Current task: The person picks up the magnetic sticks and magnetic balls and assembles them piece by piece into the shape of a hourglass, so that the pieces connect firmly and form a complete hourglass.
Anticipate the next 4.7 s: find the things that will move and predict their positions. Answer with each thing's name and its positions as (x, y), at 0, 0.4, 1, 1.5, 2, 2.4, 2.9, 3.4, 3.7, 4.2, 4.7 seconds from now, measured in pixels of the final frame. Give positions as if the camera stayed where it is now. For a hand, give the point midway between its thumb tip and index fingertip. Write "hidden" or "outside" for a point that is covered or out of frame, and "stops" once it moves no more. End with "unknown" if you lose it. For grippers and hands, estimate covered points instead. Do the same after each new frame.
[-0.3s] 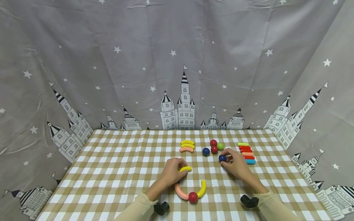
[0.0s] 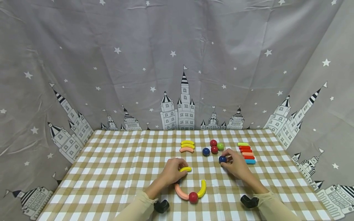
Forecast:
dark blue magnetic ball: (222, 160) (223, 161) (216, 163) (208, 165) (200, 167) (195, 169) stops
right hand: (215, 159) (214, 160) (208, 163) (200, 165) (193, 167) (189, 169) (188, 169) (189, 169) (191, 170) (196, 175) (193, 183)

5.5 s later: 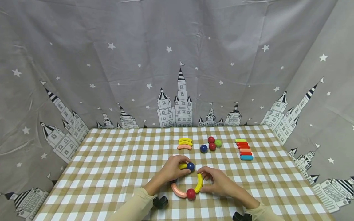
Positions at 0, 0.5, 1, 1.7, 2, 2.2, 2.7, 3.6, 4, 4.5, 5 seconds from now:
ring of yellow and pink curved magnetic sticks with red and blue balls: (188, 182) (188, 181) (190, 181) (191, 180) (191, 180) (192, 180) (192, 179) (193, 178) (193, 178) (195, 174) (197, 168)
left hand: (185, 166) (185, 166) (184, 166) (184, 166) (184, 166) (184, 166) (183, 166) (183, 165) (184, 163) (183, 163) (181, 160)
right hand: (191, 181) (193, 175) (195, 169) (194, 168) (193, 168) (191, 169) (190, 166) (193, 166) (196, 178) (199, 171) (199, 159)

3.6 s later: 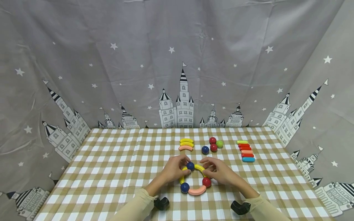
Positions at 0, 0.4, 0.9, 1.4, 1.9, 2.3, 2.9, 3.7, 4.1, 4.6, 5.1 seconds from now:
ring of yellow and pink curved magnetic sticks with red and blue balls: (195, 179) (194, 179) (196, 175) (198, 169) stops
light blue straight magnetic stick: (248, 160) (248, 160) (248, 160) (248, 160) (248, 160) (248, 160) (248, 160) (248, 161) (246, 163) (245, 164) (240, 161)
right hand: (194, 167) (197, 179) (200, 172) (201, 160) (201, 159) (211, 159) (234, 158) (238, 160) (237, 161) (236, 163) (231, 161)

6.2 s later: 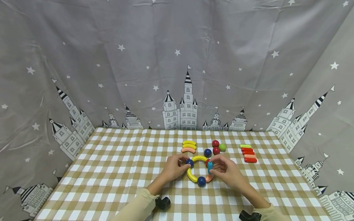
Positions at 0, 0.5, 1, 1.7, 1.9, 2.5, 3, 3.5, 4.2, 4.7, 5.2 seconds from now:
light blue straight magnetic stick: (210, 168) (203, 173) stops
red straight magnetic stick: (251, 160) (251, 160) (251, 160) (251, 160) (251, 160) (251, 160) (250, 160) (250, 162) (247, 162) (245, 162) (240, 159)
right hand: (202, 165) (196, 171) (195, 171) (202, 169) (211, 165) (237, 160) (242, 160) (240, 161) (238, 162) (236, 160) (231, 158)

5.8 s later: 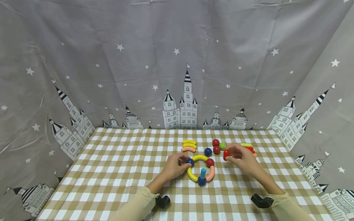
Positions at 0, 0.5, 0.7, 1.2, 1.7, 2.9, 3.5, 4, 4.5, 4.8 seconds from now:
ring of yellow and pink curved magnetic sticks with red and blue balls: (201, 169) (201, 169) (201, 169) (201, 169) (201, 169) (208, 172) (207, 173) (206, 173) (205, 177) (205, 177)
dark blue magnetic ball: (190, 163) (190, 163) (190, 163) (190, 163) (190, 163) (197, 177) (197, 177) (197, 180) (203, 189) (205, 189)
light blue straight magnetic stick: (203, 173) (203, 173) (203, 173) (203, 173) (203, 173) (219, 171) (219, 171) (218, 172) (215, 168) (215, 165)
red straight magnetic stick: (226, 155) (215, 155) (213, 155) (211, 157) (211, 157) (207, 155) (207, 155) (205, 156) (196, 163) (194, 165)
left hand: (184, 161) (184, 161) (184, 161) (185, 161) (185, 160) (189, 174) (198, 159) (198, 160) (190, 165) (188, 167)
right hand: (219, 154) (208, 155) (206, 154) (204, 156) (204, 157) (209, 161) (212, 174) (211, 175) (209, 170) (208, 169)

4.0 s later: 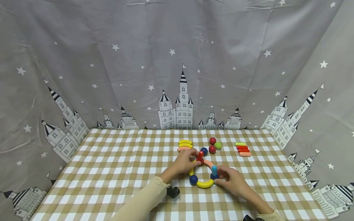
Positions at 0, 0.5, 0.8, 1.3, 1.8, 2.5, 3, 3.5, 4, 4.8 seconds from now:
dark blue magnetic ball: (194, 180) (199, 189) (201, 189) (201, 189) (201, 189) (202, 189) stops
light blue straight magnetic stick: (214, 171) (211, 167) (211, 164) stops
red straight magnetic stick: (201, 156) (192, 162) (190, 164) stops
left hand: (194, 160) (186, 165) (185, 167) stops
right hand: (207, 175) (205, 169) (204, 168) (204, 168) (204, 168) (218, 161) (235, 156) (237, 153) (234, 156) (230, 155)

